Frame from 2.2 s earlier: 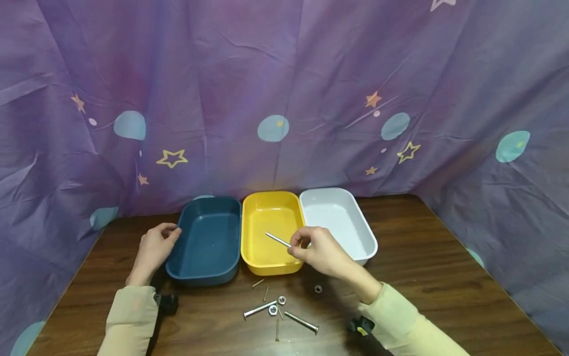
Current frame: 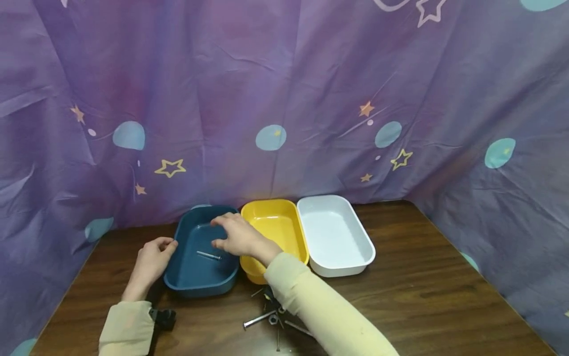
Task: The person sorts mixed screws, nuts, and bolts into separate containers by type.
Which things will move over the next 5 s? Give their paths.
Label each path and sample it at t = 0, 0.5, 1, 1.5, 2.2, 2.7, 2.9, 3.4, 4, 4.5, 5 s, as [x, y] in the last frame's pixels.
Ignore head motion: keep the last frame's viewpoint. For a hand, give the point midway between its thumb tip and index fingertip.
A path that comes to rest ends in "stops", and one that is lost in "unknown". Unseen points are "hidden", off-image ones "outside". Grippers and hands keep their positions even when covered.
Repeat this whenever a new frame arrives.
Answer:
long silver bolt: [300, 328] [300, 328] [300, 328] [300, 328] [300, 328] [299, 331] [300, 332] [307, 336] [296, 321] [256, 314] [233, 284]
right hand: [221, 233] [247, 239] [285, 266] [306, 297] [320, 326] [320, 331] [322, 333] [326, 329] [314, 313] [278, 307] [254, 280]

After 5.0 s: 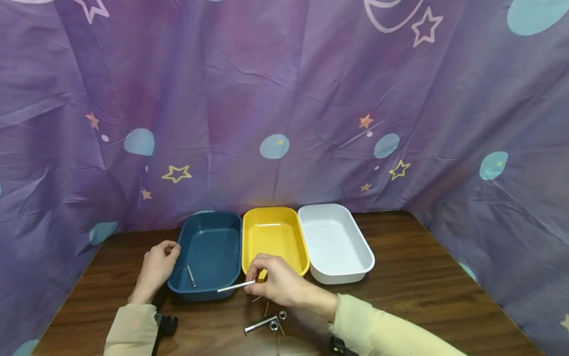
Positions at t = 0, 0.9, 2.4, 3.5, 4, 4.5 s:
long silver bolt: [236, 286] [208, 244] [203, 273] stops
right hand: [256, 284] [228, 244] [218, 239] [225, 254] [237, 254] [255, 278]

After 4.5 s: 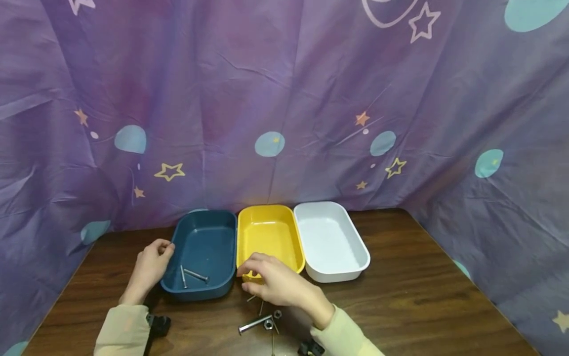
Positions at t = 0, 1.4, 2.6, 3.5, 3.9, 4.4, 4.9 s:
long silver bolt: [255, 322] [253, 332] [249, 322] [225, 331] [222, 307] [214, 279] [207, 239]
right hand: [249, 278] [272, 326] [266, 313] [250, 324] [244, 304] [237, 279] [227, 245]

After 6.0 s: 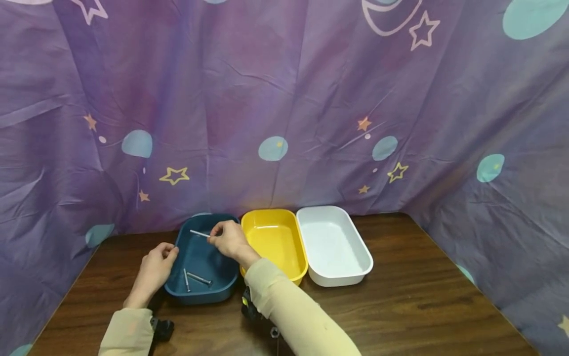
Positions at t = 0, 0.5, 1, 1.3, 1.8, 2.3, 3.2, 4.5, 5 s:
long silver bolt: [202, 234] [206, 256] stops
right hand: [220, 238] [213, 230] [221, 226] [226, 233] [247, 247] [276, 263] [318, 298] [327, 310] [326, 309]

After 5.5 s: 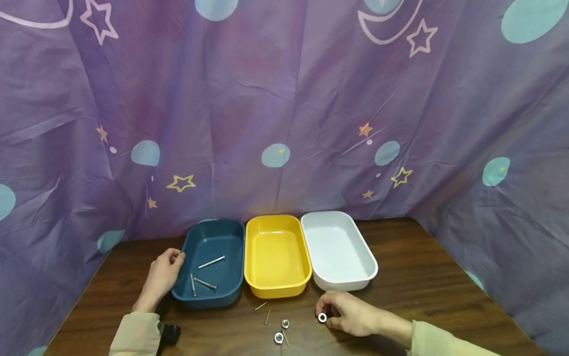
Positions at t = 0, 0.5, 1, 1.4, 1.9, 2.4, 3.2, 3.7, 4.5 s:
silver hex nut: [322, 317] [317, 321] [315, 327] [314, 323] [299, 296] [286, 268] [271, 250] [267, 242] [261, 244]
right hand: [331, 317] [326, 319] [323, 327] [321, 323] [306, 296] [293, 270] [278, 249] [274, 241] [268, 237]

